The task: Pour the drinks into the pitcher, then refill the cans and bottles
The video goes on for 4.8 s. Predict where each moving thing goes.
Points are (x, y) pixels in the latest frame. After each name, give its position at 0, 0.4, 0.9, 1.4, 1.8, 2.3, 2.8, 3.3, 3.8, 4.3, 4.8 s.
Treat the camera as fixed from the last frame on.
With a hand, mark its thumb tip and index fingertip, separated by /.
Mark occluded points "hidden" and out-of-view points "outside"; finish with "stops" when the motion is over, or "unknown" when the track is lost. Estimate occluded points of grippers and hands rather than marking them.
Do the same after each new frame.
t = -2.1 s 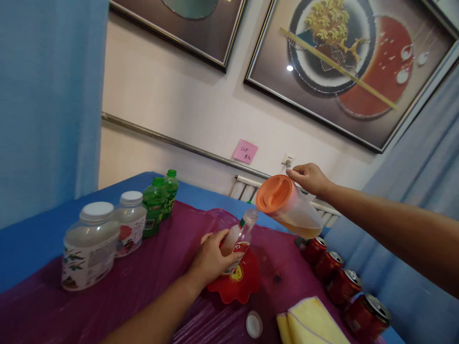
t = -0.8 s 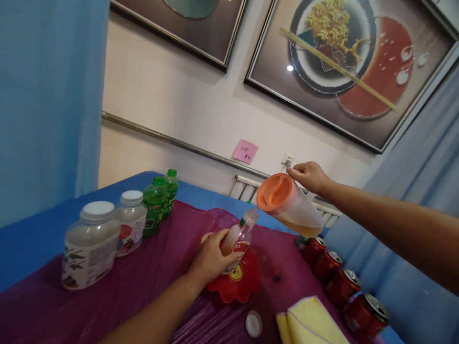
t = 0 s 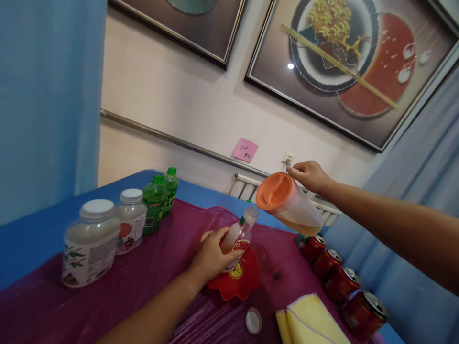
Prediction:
clear pitcher with orange lid: (289, 204) (289, 206) (294, 224) (298, 236) stops
white bottle cap: (253, 321) (253, 321) (253, 321) (253, 321) (252, 320) (247, 299) (260, 214) (258, 220) stops
left hand: (239, 251)/(231, 231) (239, 250)/(231, 230) (238, 247)/(230, 227) (240, 244)/(232, 227) (241, 245)/(231, 228) (239, 247)/(231, 229) (238, 253)/(230, 232) (239, 260)/(234, 234) stops

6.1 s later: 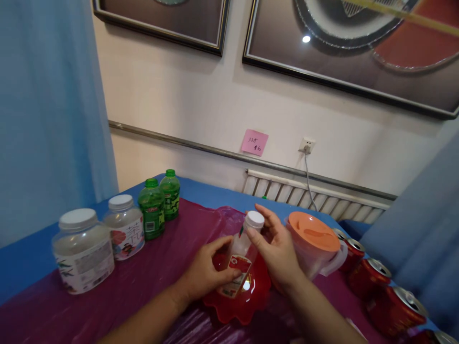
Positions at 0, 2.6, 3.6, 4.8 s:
clear bottle with red label: (240, 259) (331, 221) stops
white bottle cap: (255, 220) (337, 208) stops
clear bottle with white leaf-print label: (83, 255) (83, 255) (75, 258) (242, 257)
white bottle cap: (77, 218) (77, 218) (72, 220) (273, 277)
left hand: (240, 272)/(238, 239) (218, 224)/(218, 214) (94, 259)/(71, 248) (230, 258)/(247, 246)
right hand: (248, 229)/(254, 209) outside (244, 339)/(231, 338) (274, 284)/(272, 273)

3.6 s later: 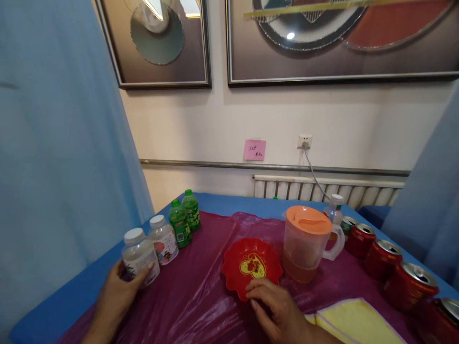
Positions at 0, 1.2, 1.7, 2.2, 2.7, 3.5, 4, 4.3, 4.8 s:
clear pitcher with orange lid: (305, 244) (305, 244) (305, 244) (305, 244) (305, 244) (301, 239) (298, 227) (295, 217) (285, 217)
clear bottle with white leaf-print label: (141, 260) (250, 248) (252, 248) (249, 243) (246, 239) (249, 242) (250, 245) stops
white bottle cap: (134, 235) (279, 262) (278, 262) (281, 257) (290, 320) (293, 316) stops
left hand: (151, 259)/(137, 254) (241, 250)/(253, 239) (239, 251)/(251, 236) (237, 248)/(249, 232) (248, 247)/(243, 230) (249, 253)/(244, 233) (249, 257)/(245, 235) (249, 261)/(247, 236) (249, 263)/(248, 239)
right hand: (256, 305)/(245, 302) (279, 267)/(279, 259) (277, 269)/(276, 256) (279, 263)/(277, 248) (291, 336)/(292, 321) (332, 222)/(332, 235) (315, 192)/(329, 209) (299, 178)/(318, 191) (284, 181)/(307, 190)

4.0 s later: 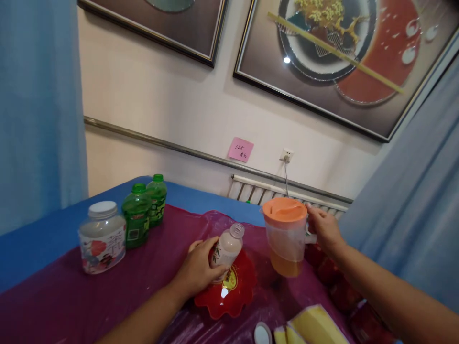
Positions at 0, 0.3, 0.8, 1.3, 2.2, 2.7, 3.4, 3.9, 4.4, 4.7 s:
clear pitcher with orange lid: (286, 236) (287, 226) (278, 226) (275, 224) (274, 224) (273, 225) (273, 225) (275, 224) stops
left hand: (224, 267)/(221, 240) (225, 272)/(224, 242) (226, 274)/(225, 246) (227, 275)/(226, 247) (227, 277)/(226, 252) stops
right hand: (306, 204)/(313, 221) (298, 188)/(310, 204) (285, 189)/(303, 200) (279, 187)/(301, 196) (276, 189)/(299, 196) (276, 189)/(299, 195) (276, 187)/(299, 194) (279, 187)/(301, 193) stops

